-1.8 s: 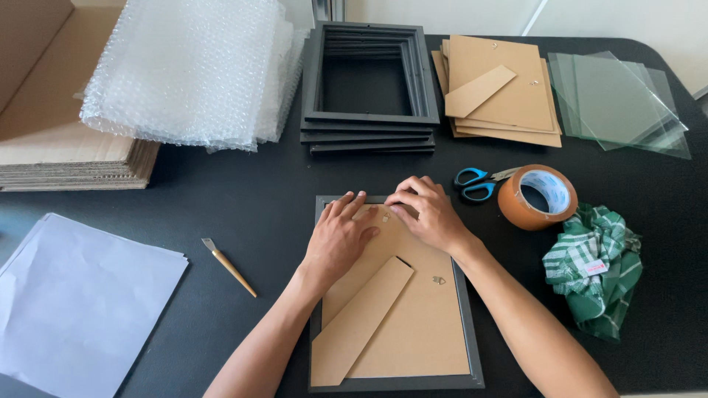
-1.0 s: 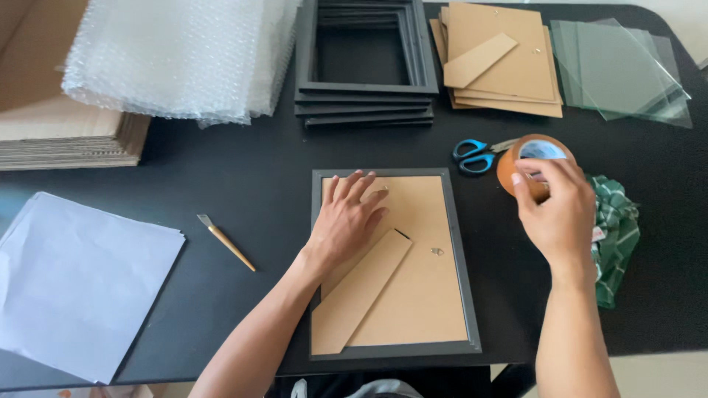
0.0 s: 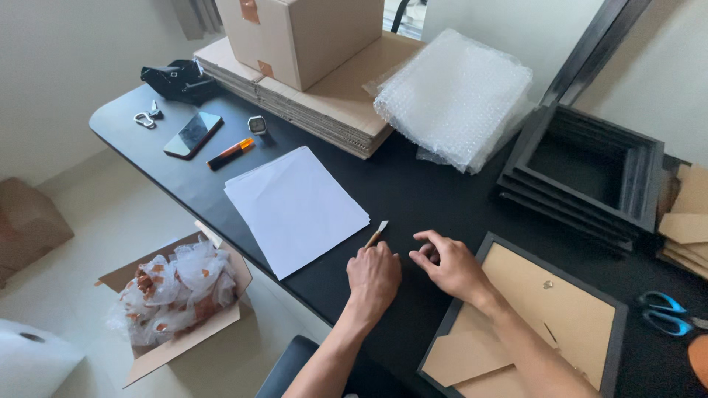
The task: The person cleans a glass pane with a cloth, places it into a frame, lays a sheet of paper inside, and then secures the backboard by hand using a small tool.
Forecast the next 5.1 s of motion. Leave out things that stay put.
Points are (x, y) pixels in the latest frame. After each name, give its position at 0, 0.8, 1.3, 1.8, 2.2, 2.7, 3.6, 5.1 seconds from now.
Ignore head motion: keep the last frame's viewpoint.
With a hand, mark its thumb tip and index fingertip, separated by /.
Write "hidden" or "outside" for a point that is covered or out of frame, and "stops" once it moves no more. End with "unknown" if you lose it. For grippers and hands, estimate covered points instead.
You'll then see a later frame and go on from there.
black picture frame with brown backboard: (525, 329) (525, 329) (539, 350) (541, 341) (539, 339) stops
small wooden-handled blade tool: (373, 240) (471, 241) (615, 278) (594, 288) (591, 289) (587, 291) (588, 292) (580, 294)
left hand: (394, 256)/(383, 261) (464, 250)/(459, 240) (544, 279)/(548, 270) (528, 286)/(534, 281) stops
right hand: (413, 257)/(413, 241) (452, 268)/(466, 231) (599, 279)/(602, 264) (578, 281)/(577, 276) (578, 282)/(574, 277) (568, 289)/(574, 279) (575, 285)/(571, 282) (569, 292)/(566, 292)

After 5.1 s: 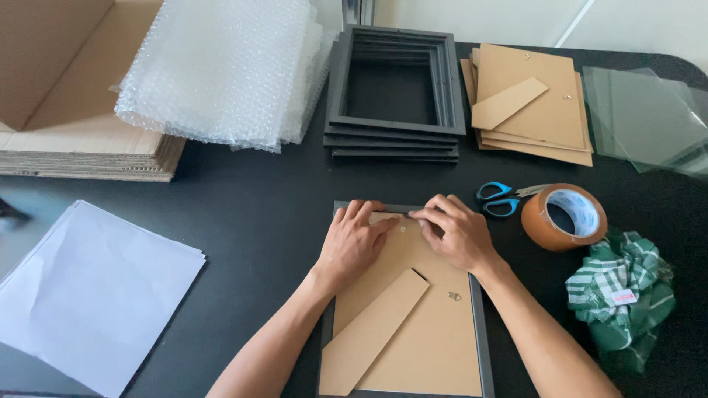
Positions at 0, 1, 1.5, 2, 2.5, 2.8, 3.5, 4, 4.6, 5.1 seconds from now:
black picture frame with brown backboard: (405, 296) (405, 295) (405, 295) (406, 295) (405, 296) (396, 291) (389, 278) (415, 289) stops
small wooden-handled blade tool: (427, 220) (426, 218) (425, 219) (432, 215) (478, 255) (468, 247) (466, 247) (450, 213) (423, 214) (422, 217)
left hand: (384, 236)/(393, 225) (385, 235)/(393, 224) (386, 236)/(392, 226) (386, 236)/(393, 226) (386, 237)/(396, 223) (406, 264)/(417, 234) (396, 257)/(394, 224) (401, 266)/(364, 252) (382, 243)/(389, 223) (382, 242)/(389, 223)
right hand: (420, 221)/(418, 221) (420, 219)/(416, 219) (422, 223)/(416, 222) (426, 217)/(420, 214) (459, 260)/(471, 228) (456, 255)/(455, 223) (450, 264)/(456, 251) (439, 218)/(433, 210) (412, 212)/(406, 208) (412, 213)/(407, 212)

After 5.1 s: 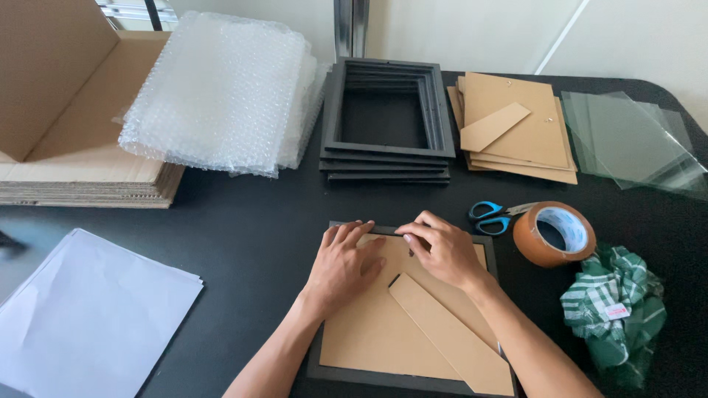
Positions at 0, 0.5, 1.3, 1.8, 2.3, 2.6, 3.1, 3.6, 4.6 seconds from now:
small wooden-handled blade tool: (416, 239) (417, 240) (419, 237) (418, 238) (418, 239) (418, 240) (417, 241) (421, 240) (481, 254)
right hand: (407, 236)/(401, 234) (405, 238)/(399, 238) (405, 236)/(405, 233) (404, 238)/(404, 237) (405, 239)/(405, 238) (404, 239)/(404, 237) (403, 241)/(405, 241) (409, 240)/(410, 239) (461, 263)/(471, 248)

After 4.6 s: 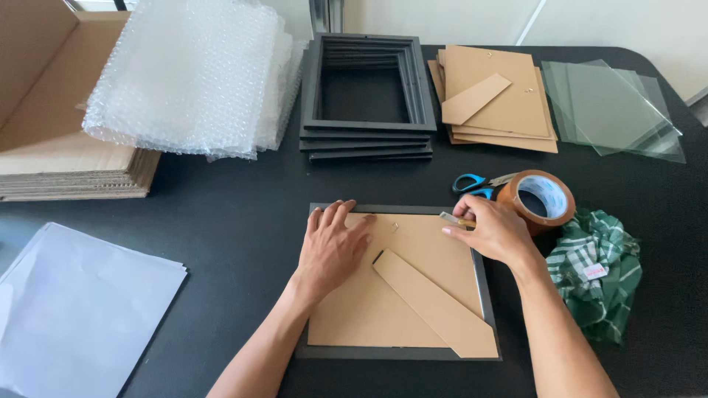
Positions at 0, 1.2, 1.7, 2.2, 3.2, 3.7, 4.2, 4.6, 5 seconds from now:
black picture frame with brown backboard: (397, 280) (378, 276) (409, 279) (400, 272) (397, 282) stops
small wooden-handled blade tool: (466, 223) (457, 256) (466, 227) (471, 231) (429, 209) (418, 214) stops
left hand: (363, 240)/(372, 221) (337, 238)/(302, 248) (365, 281)/(332, 302) (370, 250)/(362, 229) (377, 239)/(362, 215) (380, 245)/(384, 220) stops
right hand: (446, 233)/(456, 219) (451, 300)/(456, 255) (458, 234)/(467, 230) (463, 247)/(471, 243) (414, 214)/(419, 206) (403, 212)/(402, 209) stops

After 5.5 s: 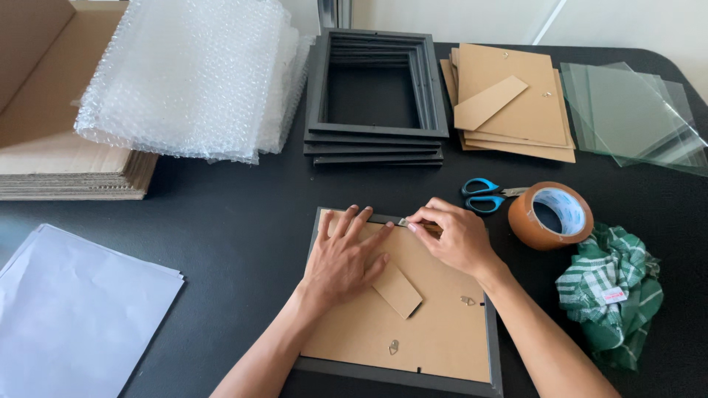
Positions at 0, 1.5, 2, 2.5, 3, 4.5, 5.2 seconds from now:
black picture frame with brown backboard: (399, 296) (399, 294) (399, 296) (390, 290) (390, 291) (388, 298) (384, 305)
small wooden-handled blade tool: (428, 227) (428, 227) (436, 222) (473, 208) (474, 213) (461, 203) (463, 200)
left hand: (383, 259)/(393, 230) (383, 258)/(393, 230) (383, 260)/(390, 232) (373, 257)/(374, 226) (376, 256)/(374, 232) (361, 250)/(349, 216) (355, 249)/(337, 219)
right hand: (412, 226)/(412, 224) (413, 231)/(417, 231) (420, 224)/(420, 221) (463, 216)/(459, 201) (466, 218)/(466, 209) (439, 229)/(440, 219) (433, 235)/(437, 226)

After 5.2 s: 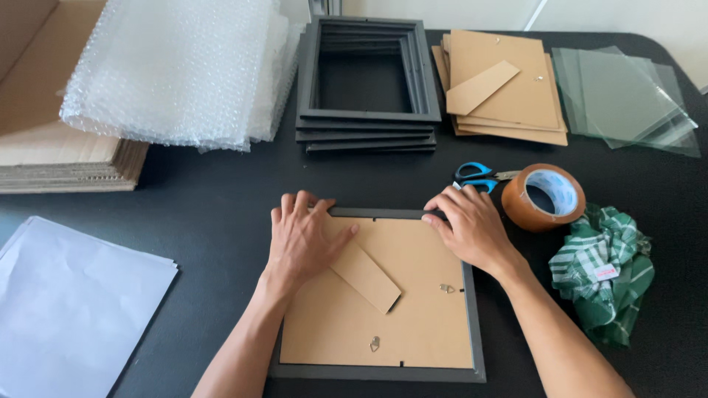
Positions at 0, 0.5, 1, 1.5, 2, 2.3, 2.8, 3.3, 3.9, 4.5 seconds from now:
black picture frame with brown backboard: (379, 291) (376, 293) (379, 278) (398, 255) (388, 257) (378, 269) (384, 273) (394, 282) (477, 291) (590, 306)
small wooden-handled blade tool: (458, 189) (461, 203) (460, 191) hidden hidden hidden hidden (495, 207) stops
left hand: (350, 236)/(331, 207) (347, 223)/(327, 212) (333, 215)/(317, 193) (312, 203)/(288, 185) (314, 197)/(303, 196) (304, 203)/(286, 205) (312, 210)/(292, 204) (324, 220)/(305, 206) (420, 261)/(408, 229) (547, 286)/(536, 259)
right hand: (427, 220)/(431, 212) (428, 211)/(429, 195) (441, 212)/(440, 184) (460, 181)/(460, 172) (460, 179)/(459, 169) (446, 196)/(448, 184) (453, 211)/(455, 198) (446, 239)/(448, 213) (488, 318)/(502, 278) (604, 335)/(619, 299)

